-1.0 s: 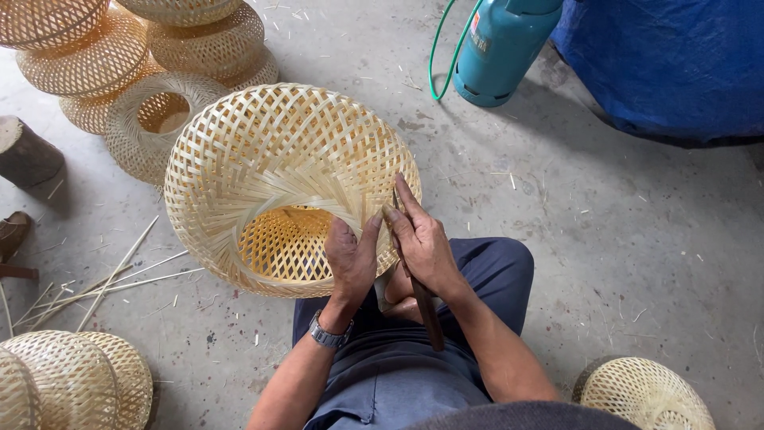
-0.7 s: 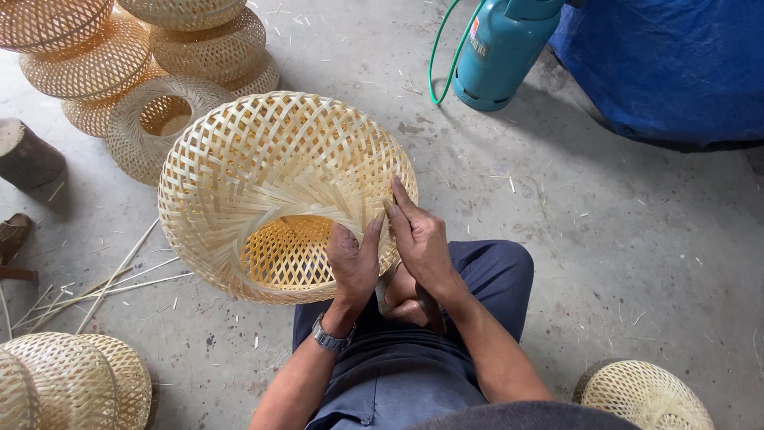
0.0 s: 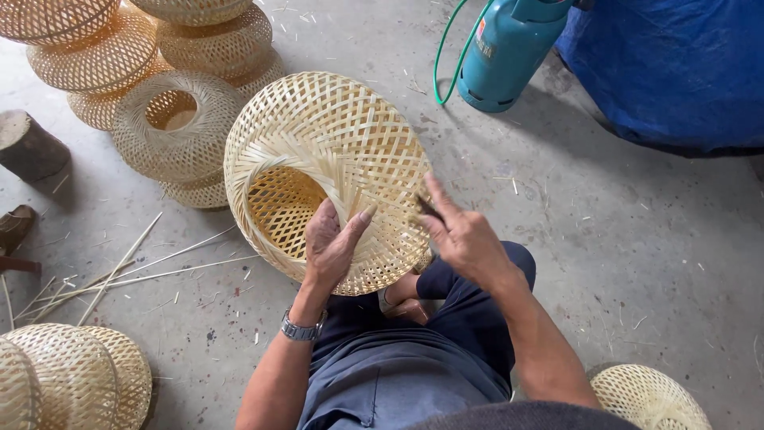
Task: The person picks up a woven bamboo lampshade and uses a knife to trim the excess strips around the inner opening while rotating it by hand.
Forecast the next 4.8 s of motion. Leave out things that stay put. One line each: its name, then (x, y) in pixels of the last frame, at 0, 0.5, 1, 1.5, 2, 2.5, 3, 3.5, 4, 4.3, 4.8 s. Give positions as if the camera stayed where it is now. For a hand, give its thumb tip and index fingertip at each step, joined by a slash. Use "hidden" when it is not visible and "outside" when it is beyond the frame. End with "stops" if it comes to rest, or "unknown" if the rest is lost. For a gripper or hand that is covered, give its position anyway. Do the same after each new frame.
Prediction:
round woven bamboo lampshade: (328, 183) (338, 183) (352, 193) (355, 200) (352, 196) (343, 175) (339, 177) (327, 185) (312, 170) (318, 184) (321, 181)
long wooden-handled knife: (466, 236) (474, 243) (492, 235) (480, 236) (496, 235) (472, 266) (460, 278) (489, 257) (473, 245) (463, 243) (472, 237)
left hand: (368, 214)/(362, 197) (371, 212)/(367, 191) (372, 210)/(377, 189) (375, 215)/(380, 193) (377, 219)/(381, 198) (372, 223)/(369, 198) (346, 177)/(348, 152) (340, 172)/(340, 144) (355, 178)/(344, 143) (353, 181)/(349, 147) (337, 176)/(337, 157)
right hand: (426, 216)/(437, 168) (408, 232)/(408, 173) (415, 231)/(405, 173) (419, 221)/(402, 187) (419, 235)/(397, 190) (446, 208)/(454, 179) (418, 229)/(432, 192) (443, 232)/(446, 197) (399, 232)/(398, 175) (398, 234)/(380, 197) (430, 212)/(432, 169)

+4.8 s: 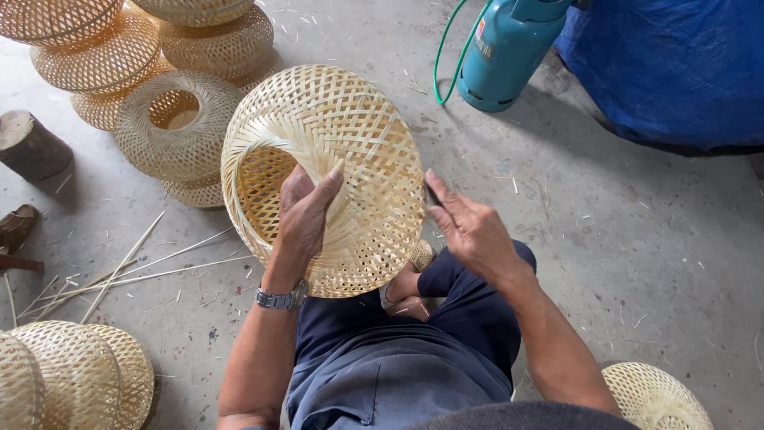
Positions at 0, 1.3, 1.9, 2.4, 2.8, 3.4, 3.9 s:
round woven bamboo lampshade: (322, 182) (331, 170) (320, 169) (312, 163) (323, 173) (332, 178) (341, 179)
long wooden-handled knife: (473, 236) (457, 251) (447, 276) (454, 247) (440, 239) (459, 250) (462, 259)
left hand: (339, 176)/(338, 158) (349, 194)/(345, 175) (309, 166)/(300, 147) (328, 182)/(314, 152) (326, 188)/(330, 167) (360, 219)/(357, 194) (306, 164)/(325, 152)
right hand: (430, 212)/(432, 169) (413, 219)/(442, 175) (403, 242)/(422, 197) (410, 211)/(419, 181) (389, 219)/(400, 189) (399, 230)/(431, 168) (410, 243)/(440, 180)

